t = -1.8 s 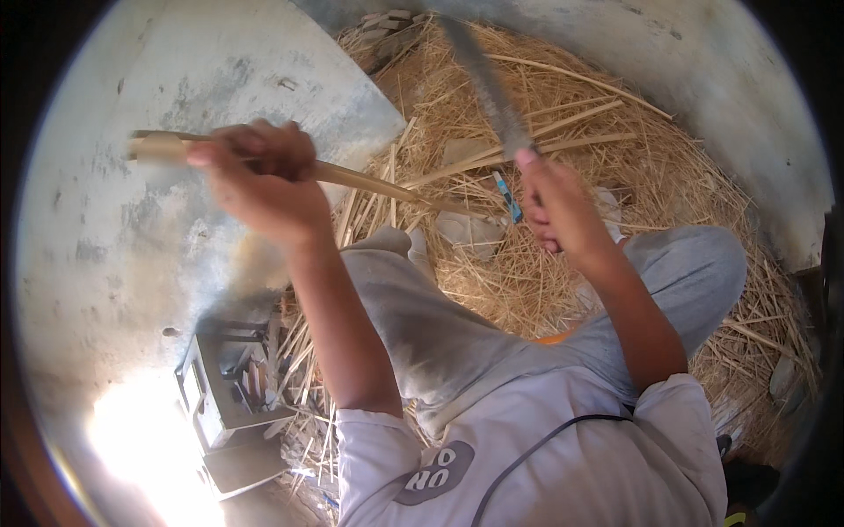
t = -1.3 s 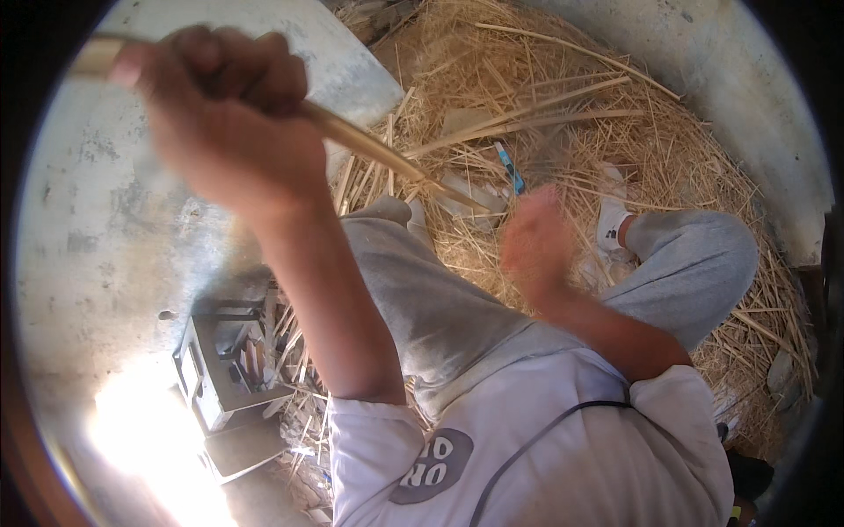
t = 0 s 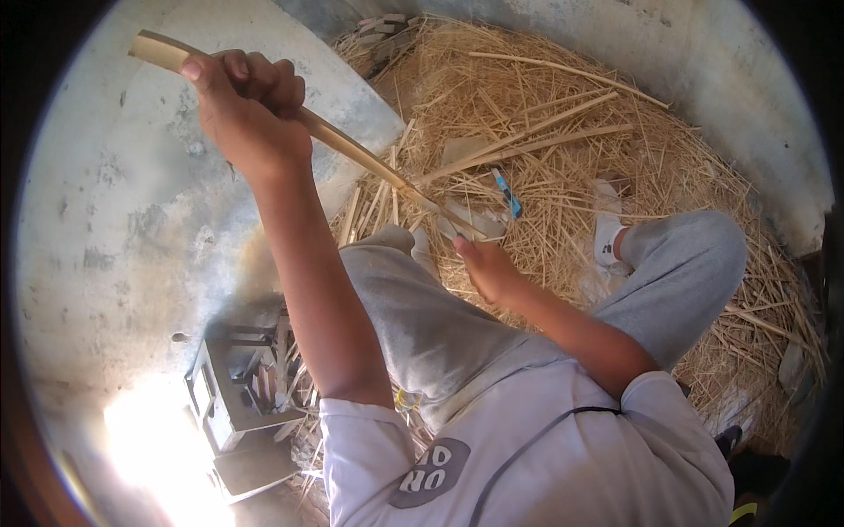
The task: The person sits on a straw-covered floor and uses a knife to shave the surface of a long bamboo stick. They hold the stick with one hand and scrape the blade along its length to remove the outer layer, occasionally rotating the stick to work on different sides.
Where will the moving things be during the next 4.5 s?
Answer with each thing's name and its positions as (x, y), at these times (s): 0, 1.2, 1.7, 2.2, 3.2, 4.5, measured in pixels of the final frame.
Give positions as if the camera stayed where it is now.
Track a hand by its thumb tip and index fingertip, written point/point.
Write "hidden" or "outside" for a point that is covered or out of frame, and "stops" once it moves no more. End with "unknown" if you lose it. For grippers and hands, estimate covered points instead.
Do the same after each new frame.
long bamboo strip: (330, 136) (305, 169) (327, 172) (351, 159) (324, 218) (312, 223)
large black knife: (446, 225) (418, 221) (455, 222) (470, 235) (495, 259) (411, 236)
left hand: (178, 62)/(242, 78) (146, 139)/(206, 144) (139, 154)/(206, 150) (153, 126)/(226, 132) (135, 216)/(183, 223) (149, 212)/(193, 195)
right hand: (460, 239)/(470, 268) (453, 249)/(465, 273) (473, 244)/(483, 278) (477, 246)/(491, 278) (505, 266)/(511, 293) (435, 253)/(453, 291)

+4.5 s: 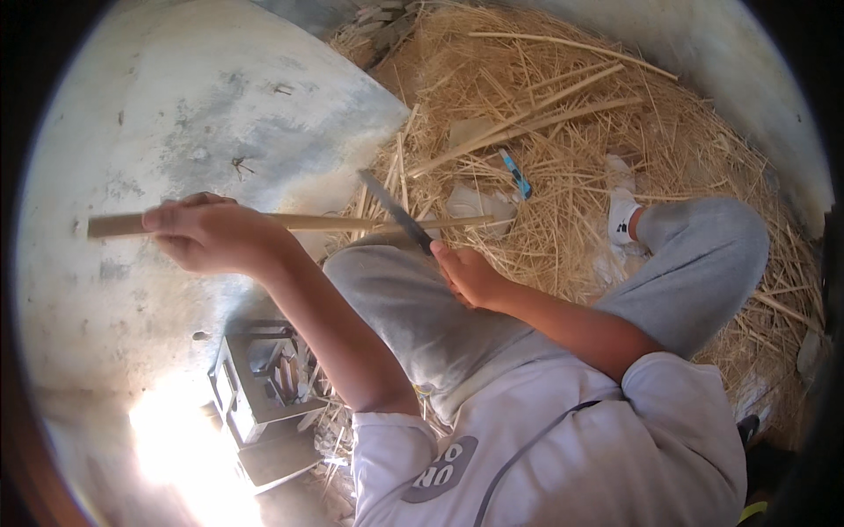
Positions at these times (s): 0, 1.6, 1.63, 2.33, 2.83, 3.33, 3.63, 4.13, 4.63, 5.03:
long bamboo strip: (301, 223) (328, 146) (327, 146) (304, 187) (313, 173) (343, 182) (326, 193) (326, 213) (324, 212) (294, 213)
large black knife: (410, 225) (443, 199) (430, 198) (429, 236) (475, 225) (469, 231) (486, 242) (493, 225) (498, 240) (496, 215)
left hand: (146, 228)/(186, 208) (166, 82)/(226, 76) (165, 86)/(222, 79) (144, 179)/(187, 159) (144, 164)/(184, 145) (148, 161)/(186, 139) (141, 189)/(180, 174) (140, 225)/(180, 212) (136, 221)/(180, 214) (134, 218)/(177, 207)
right hand: (436, 242)/(457, 279) (467, 220)/(488, 263) (458, 221)/(481, 262) (441, 249)/(455, 274) (477, 244)/(488, 268) (475, 246)/(483, 268) (495, 246)/(500, 268) (500, 248)/(502, 273) (507, 254)/(507, 277) (509, 232)/(513, 257)

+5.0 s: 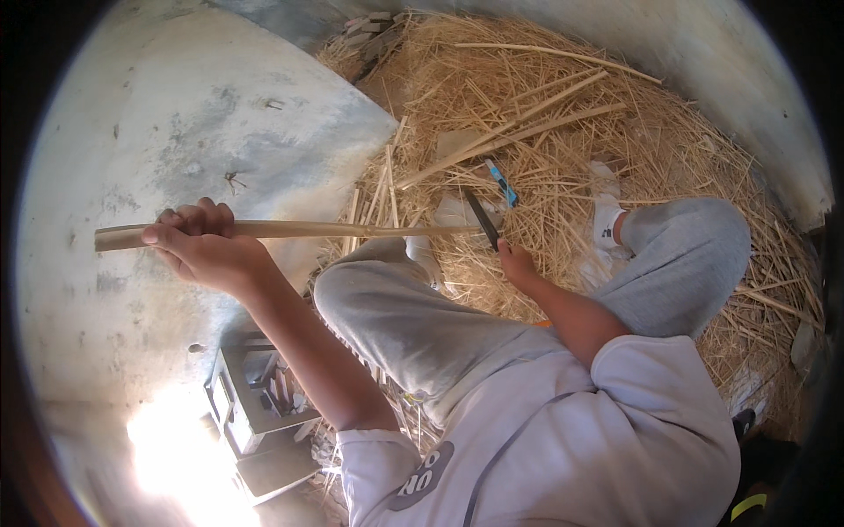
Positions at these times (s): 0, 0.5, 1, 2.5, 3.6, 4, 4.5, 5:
long bamboo strip: (290, 229) (285, 236) (298, 232) (315, 220) (308, 219) (312, 229) (301, 229) (295, 231)
large black knife: (485, 224) (378, 227) (407, 254) (368, 225) (449, 236) (434, 252) (432, 248) (426, 206)
left hand: (139, 234)/(180, 223) (145, 238)/(189, 226) (157, 227)/(174, 208) (164, 211)/(174, 196) (163, 210)/(178, 188) (157, 228)/(168, 203) (148, 237)/(174, 223) (147, 249)/(197, 250)
right hand: (498, 240)/(502, 265) (414, 252)/(421, 269) (406, 275)/(426, 274) (390, 264)/(413, 268) (452, 241)/(464, 254) (438, 271)/(451, 278) (435, 267)/(448, 274) (434, 237)/(436, 251)

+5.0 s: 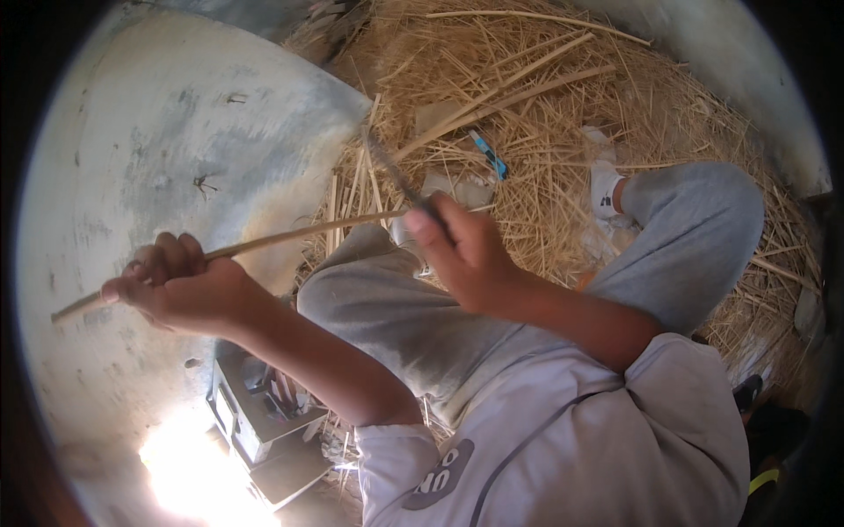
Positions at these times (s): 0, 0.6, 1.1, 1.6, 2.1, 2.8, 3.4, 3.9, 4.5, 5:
long bamboo strip: (257, 242) (289, 171) (289, 161) (274, 175) (303, 192) (308, 194) (226, 255) (288, 229) (293, 160) (326, 130)
large black knife: (409, 191) (426, 211) (414, 186) (432, 115) (484, 93) (407, 223) (511, 103) (502, 114) (454, 114) (551, 49)
left hand: (99, 297)/(150, 286) (95, 155)/(165, 138) (112, 124)/(171, 113) (109, 135)/(164, 132) (169, 116)/(217, 119) (168, 148)/(217, 148) (70, 309)/(101, 298) (182, 281)/(231, 249) (185, 170)/(234, 161) (219, 109)/(277, 106)
right hand: (422, 227)/(425, 240) (443, 222)/(452, 240) (444, 208)/(457, 248) (480, 142)/(479, 203) (507, 114)/(517, 167) (427, 212)/(443, 251) (533, 122)/(539, 173) (520, 135)/(530, 185) (483, 139)/(491, 185) (549, 110)/(521, 143)

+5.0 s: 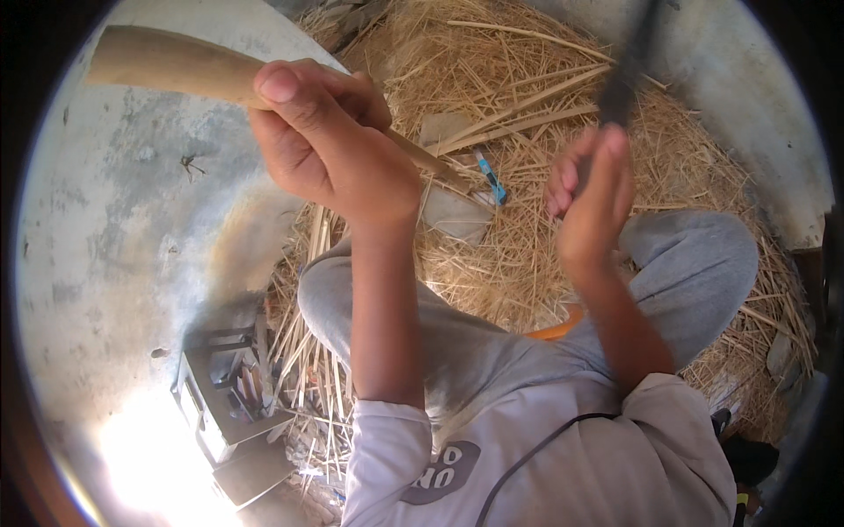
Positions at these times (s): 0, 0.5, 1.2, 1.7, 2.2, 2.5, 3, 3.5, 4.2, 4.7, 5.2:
long bamboo strip: (393, 140) (365, 112) (295, 155) (299, 170) (298, 179) (298, 177) (297, 177) (290, 181) (307, 170) (318, 115) (353, 125)
large black knife: (617, 99) (551, 111) (449, 201) (445, 202) (478, 206) (487, 206) (496, 210) (490, 118) (451, 162) (518, 112) (449, 184)
left hand: (259, 77)/(326, 92) (252, 49)/(307, 68) (164, 160)/(212, 159) (149, 178)/(189, 179) (148, 195)/(188, 192) (145, 193)/(189, 190) (144, 197)/(191, 192) (148, 213)/(209, 203) (171, 191)/(240, 171) (207, 90)/(276, 82) (205, 89)/(247, 99)
right hand: (603, 160)/(563, 185) (514, 158)/(499, 194) (445, 207)/(456, 232) (455, 221)/(465, 243) (485, 212)/(498, 237) (501, 212)/(510, 238) (507, 219)/(524, 245) (495, 156)/(491, 188) (469, 198)/(477, 214) (515, 153)/(512, 172) (450, 195)/(457, 221)

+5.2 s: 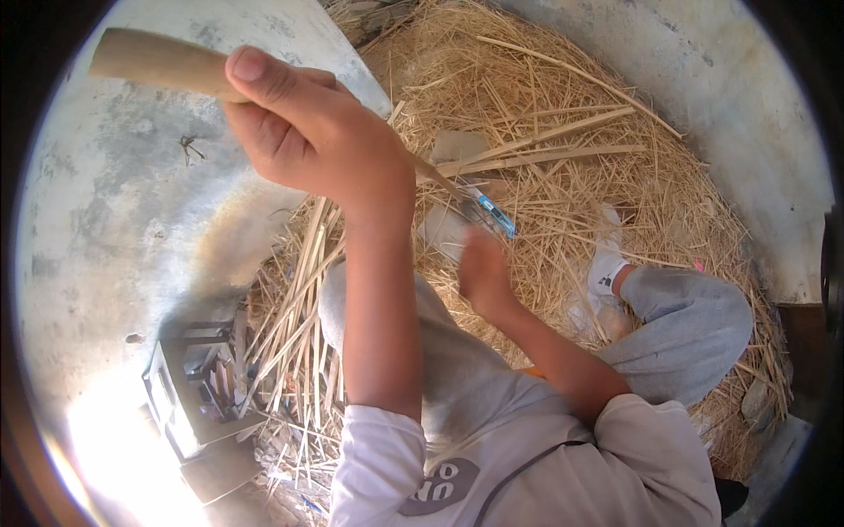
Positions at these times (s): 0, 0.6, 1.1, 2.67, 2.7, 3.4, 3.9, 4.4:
long bamboo strip: (413, 161) (327, 156) (366, 404) (394, 232) (398, 227) (435, 235) (453, 216) (502, 223)
large black knife: (470, 217) (502, 200) (480, 207) (498, 258) stops
blue utility knife: (493, 211) (493, 211) (493, 211) (482, 202) (485, 202) (525, 109) (492, 158) (526, 126)
left hand: (228, 74)/(276, 96) (171, 130)/(243, 146) outside (401, 328)/(422, 344) (404, 328)/(424, 344) (443, 269)/(457, 271) (463, 240)/(482, 263) (517, 269)/(511, 304)
right hand: (471, 231)/(474, 258) (507, 231)/(512, 260) (463, 264)/(479, 279) (495, 216)/(506, 210) (494, 215)/(505, 210) (519, 123)/(529, 116) (497, 152)/(502, 140) (529, 95)/(533, 98)

